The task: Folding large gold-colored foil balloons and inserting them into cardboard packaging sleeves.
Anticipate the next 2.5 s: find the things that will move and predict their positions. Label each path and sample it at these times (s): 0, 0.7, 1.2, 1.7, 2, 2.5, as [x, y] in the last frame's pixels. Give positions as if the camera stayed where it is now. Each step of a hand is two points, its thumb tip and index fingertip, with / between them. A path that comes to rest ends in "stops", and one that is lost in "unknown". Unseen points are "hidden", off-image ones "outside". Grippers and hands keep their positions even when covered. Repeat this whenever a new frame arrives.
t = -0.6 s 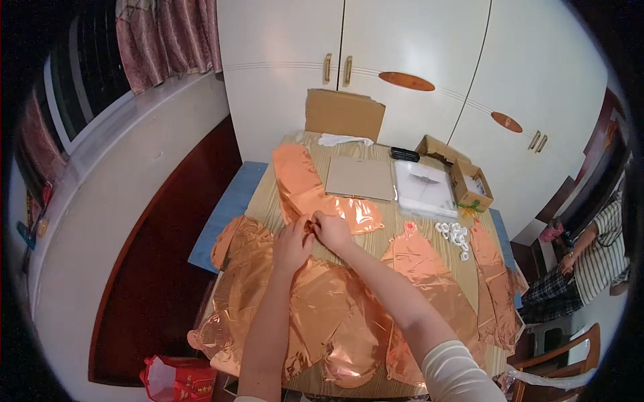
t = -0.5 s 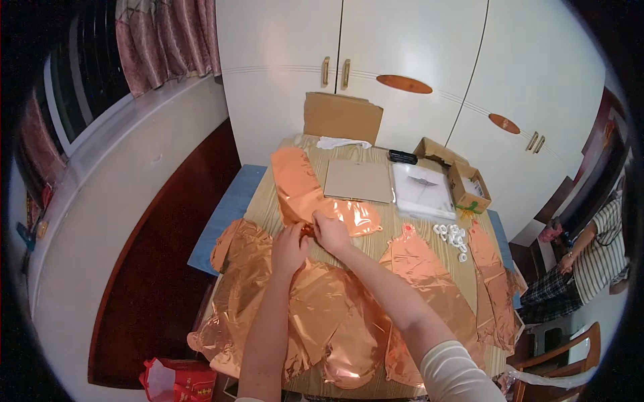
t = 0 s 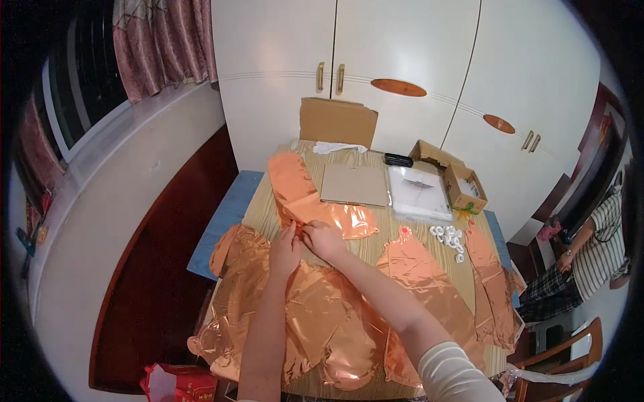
rose-gold L-shaped foil balloon: [305, 208] [368, 137] [459, 149] [447, 290] [448, 316] [420, 326]
left hand: [296, 237]/[292, 220] [301, 246]/[301, 235] [299, 243]/[298, 234] [344, 242]/[339, 234] [407, 302]/[409, 311] [393, 318]/[380, 283]
right hand: [304, 235]/[305, 230] [383, 137]/[385, 142] [483, 165]/[483, 159] [478, 297]/[477, 291] [459, 350]/[459, 344] [419, 377]/[412, 371]

